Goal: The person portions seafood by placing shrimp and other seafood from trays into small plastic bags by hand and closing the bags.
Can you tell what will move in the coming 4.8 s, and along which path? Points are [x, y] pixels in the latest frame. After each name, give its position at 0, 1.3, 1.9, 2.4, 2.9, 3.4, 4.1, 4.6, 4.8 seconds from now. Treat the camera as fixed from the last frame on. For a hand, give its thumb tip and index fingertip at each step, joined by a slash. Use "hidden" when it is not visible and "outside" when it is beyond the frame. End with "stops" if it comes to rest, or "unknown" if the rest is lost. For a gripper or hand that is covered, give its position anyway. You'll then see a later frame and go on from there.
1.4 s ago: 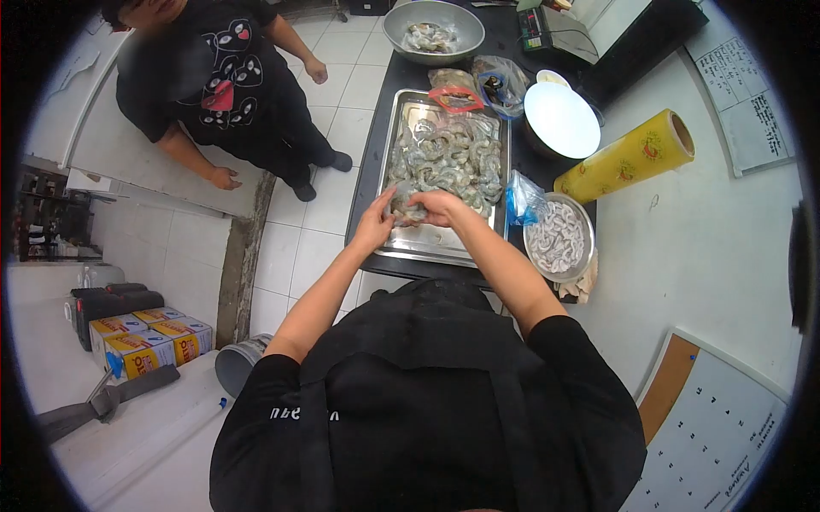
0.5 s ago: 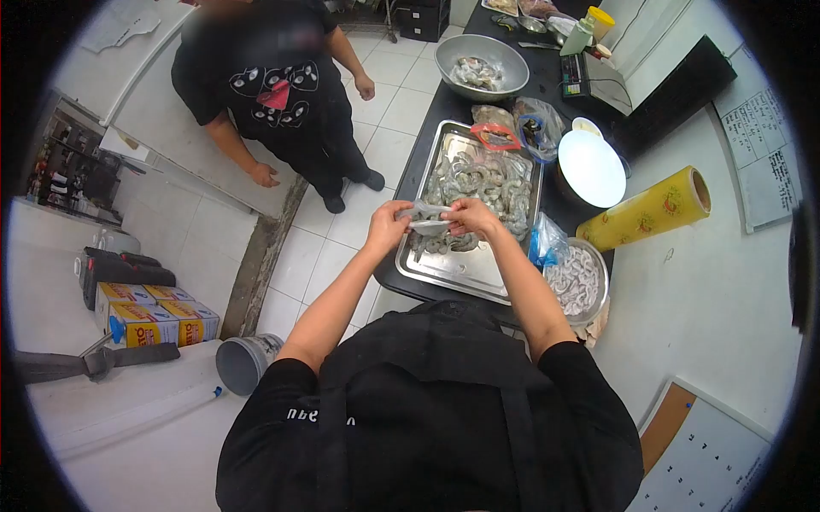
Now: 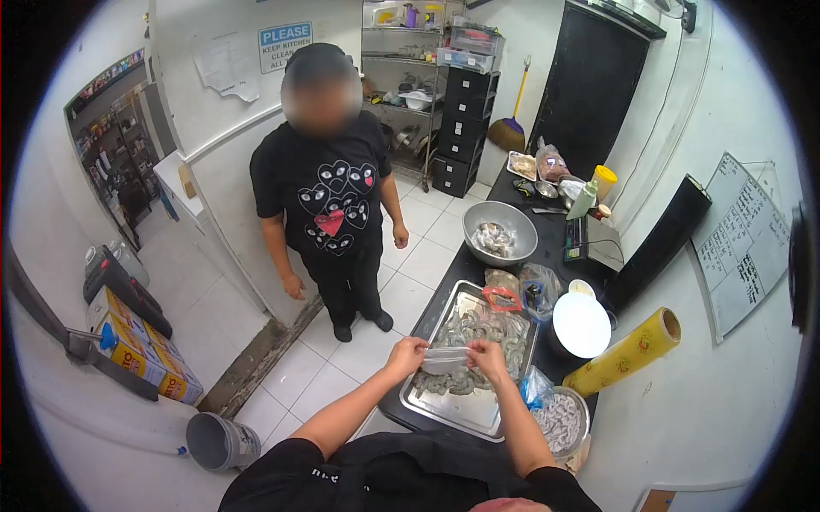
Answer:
filled clear plastic bag of seafood: [445, 364] [435, 348] [441, 337] [434, 321] [422, 364] [428, 353] [417, 375] [395, 367] [393, 368]
left hand: [421, 350]/[427, 347] [453, 345]/[461, 321] [455, 326]/[460, 326] [449, 316]/[450, 325] [433, 358]/[427, 365] [427, 337]/[429, 332] [412, 369]/[415, 364] [396, 366]/[398, 367] [395, 370]/[396, 372]
right hand: [467, 351]/[467, 347] [407, 292]/[432, 282] [445, 245]/[459, 266] [463, 262]/[480, 237] [445, 359]/[445, 344] [440, 363]/[435, 376] [425, 362]/[422, 368] [398, 376]/[399, 370] [399, 375]/[401, 371]

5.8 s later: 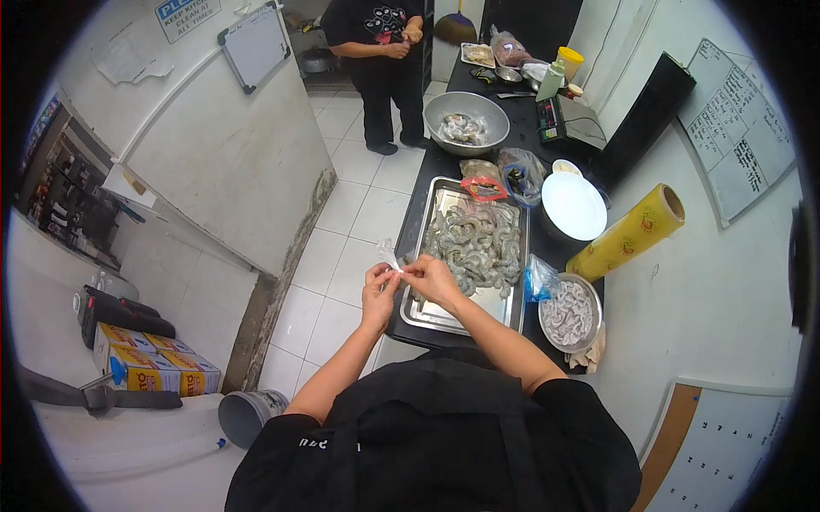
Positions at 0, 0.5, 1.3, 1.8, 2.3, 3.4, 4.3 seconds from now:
filled clear plastic bag of seafood: [398, 273] [403, 274] [427, 288] [423, 294] [425, 290] [437, 294] [475, 155]
left hand: [398, 276]/[401, 274] [409, 287]/[395, 262] [424, 283]/[417, 274] [422, 281]/[421, 284] [422, 273]/[394, 250] [433, 296]/[429, 287] [404, 288]/[402, 285]
right hand: [404, 276]/[405, 269] [414, 278]/[417, 274] [430, 268]/[434, 266] [428, 281]/[430, 267] [432, 293]/[432, 280] [442, 291]/[445, 268] [491, 152]/[486, 157]

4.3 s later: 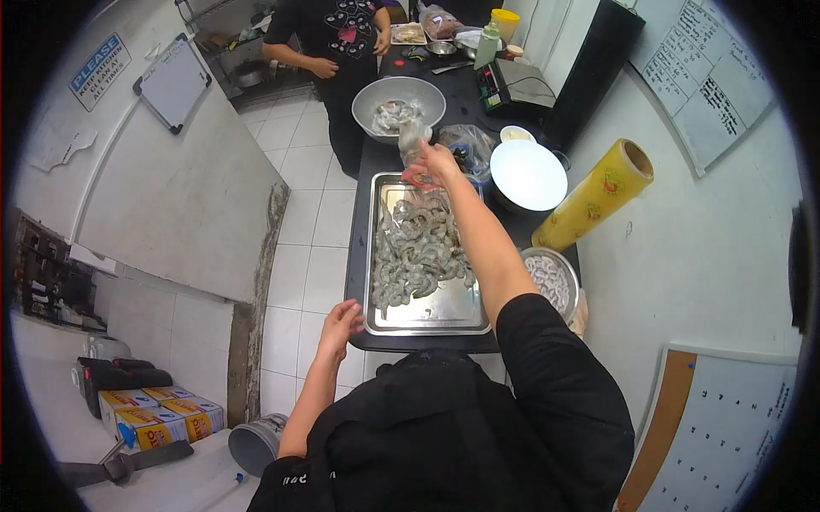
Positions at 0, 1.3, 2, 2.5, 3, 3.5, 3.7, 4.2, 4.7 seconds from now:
filled clear plastic bag of seafood: [411, 143] [398, 118] stops
small clear plastic bag: hidden hidden [508, 244] [516, 257] [469, 297] [450, 289] [435, 291] [415, 297] [410, 278]
left hand: [355, 307]/[354, 302] [411, 297]/[409, 294] [421, 294]/[421, 291] [432, 295]/[431, 282] [425, 268]/[433, 272] [407, 271]/[409, 269] [404, 274]/[404, 276] [385, 268]/[390, 269] [391, 284]/[390, 268]
right hand: [421, 140]/[418, 146] [500, 262]/[501, 265] [506, 253]/[505, 256] [549, 246]/[543, 245] [480, 253]/[476, 259] [466, 245]/[460, 253] [436, 278]/[453, 260] [440, 289]/[442, 283] [431, 269]/[436, 263]

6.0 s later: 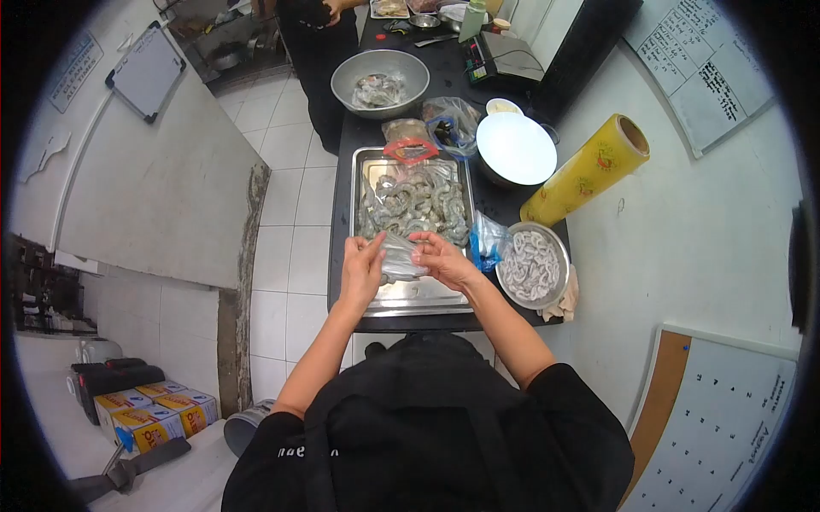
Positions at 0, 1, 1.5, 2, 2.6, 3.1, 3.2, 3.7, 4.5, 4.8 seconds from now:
small clear plastic bag: [401, 257] [383, 252] [383, 246] [379, 251] [382, 248] [389, 243] [390, 243] [381, 237] [370, 257] [368, 260]
dark mussels: hidden hidden hidden hidden hidden hidden hidden [449, 144] [390, 258] [405, 257]
left hand: [380, 254]/[382, 236] [371, 261]/[369, 249] [372, 255]/[369, 246] [368, 259]/[364, 248] [371, 256]/[367, 245] [379, 251]/[372, 240] [380, 252]/[373, 241] [369, 245]/[361, 232] [371, 268]/[361, 242] [352, 277]/[344, 247]
right hand: [415, 258]/[411, 241] [435, 136]/[440, 134] [450, 133]/[455, 133] [447, 130]/[454, 128] [441, 134]/[447, 131] [439, 140]/[449, 129] [442, 138]/[449, 129] [447, 138]/[447, 141] [380, 245]/[376, 250] [393, 243]/[393, 244]

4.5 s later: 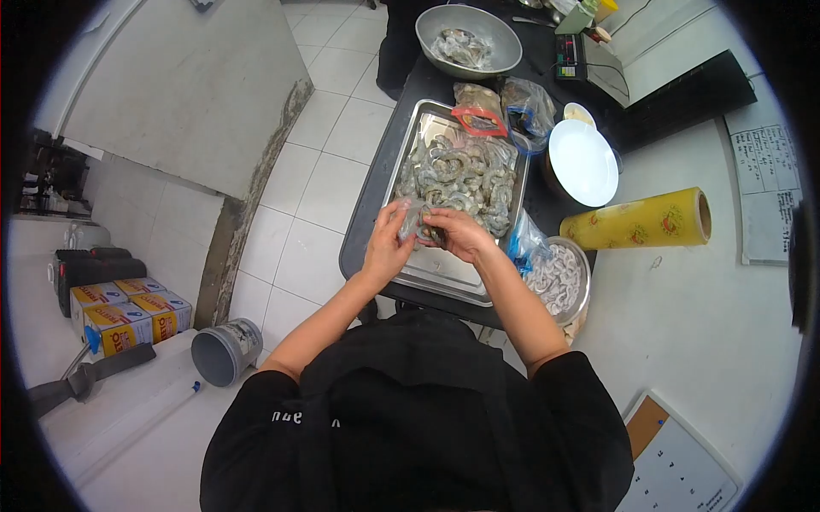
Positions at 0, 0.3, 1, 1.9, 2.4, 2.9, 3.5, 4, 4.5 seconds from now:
small clear plastic bag: [413, 224] [408, 227] [409, 241] [426, 260] [413, 258] [401, 264] [412, 261] [416, 256] [423, 221]
dark mussels: [433, 233] [448, 236] [450, 240] [420, 261] [413, 256] [402, 258] [404, 251] [405, 251] [410, 222]
left hand: [409, 237]/[408, 205] [386, 240]/[389, 206] [383, 249]/[385, 224] [408, 269]/[416, 249] [404, 252]/[398, 235] [394, 249]/[395, 246] [390, 261]/[399, 251] [391, 256]/[402, 244] [397, 233]/[402, 216]
right hand: [428, 215]/[420, 218] [441, 217]/[439, 217] [434, 241]/[444, 238] [439, 253]/[454, 243] [428, 253]/[427, 246] [415, 258]/[420, 261] [422, 256]/[424, 244] [435, 238]/[434, 230] [475, 130]/[476, 127]

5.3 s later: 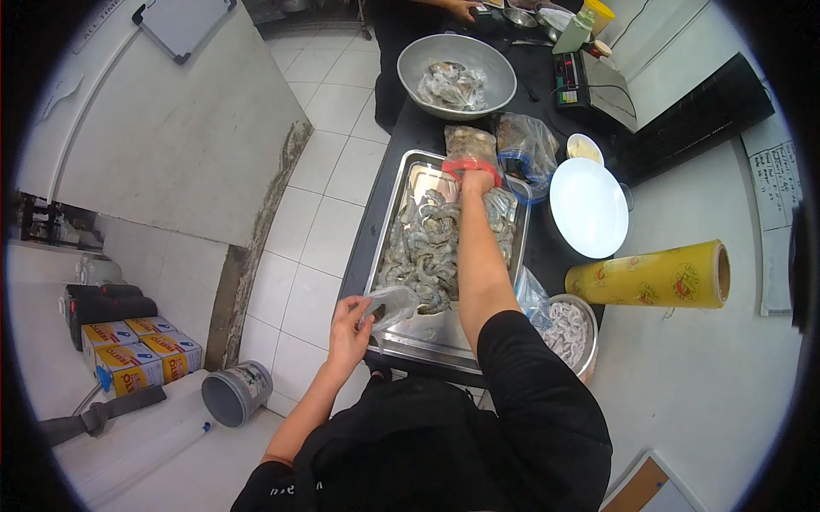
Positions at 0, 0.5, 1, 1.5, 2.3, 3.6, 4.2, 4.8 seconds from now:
small clear plastic bag: [389, 307] [385, 312] [386, 309] [386, 309] [382, 311] [362, 348] [369, 352] [374, 355]
dark mussels: [379, 312] [374, 314] [374, 311] [375, 313] [374, 316] [365, 348] [365, 354] [369, 356]
small brownish clams: hidden hidden hidden hidden [470, 179] [376, 357] [363, 349] [365, 351]
raw peeled shrimp: hidden hidden hidden hidden hidden hidden [494, 297] [442, 302]
left hand: [369, 319]/[369, 300] [363, 320]/[364, 303] [365, 318]/[366, 300] [366, 321]/[368, 303] [366, 324]/[364, 305] [361, 350]/[357, 324] [356, 359]/[349, 332] [363, 363]/[353, 333]
right hand: [471, 162]/[470, 167] [470, 156]/[470, 161] [467, 158]/[463, 162] [457, 154]/[460, 153] [468, 171]/[466, 172] [373, 365]/[374, 340] [482, 309]/[487, 302] [436, 305]/[449, 299]

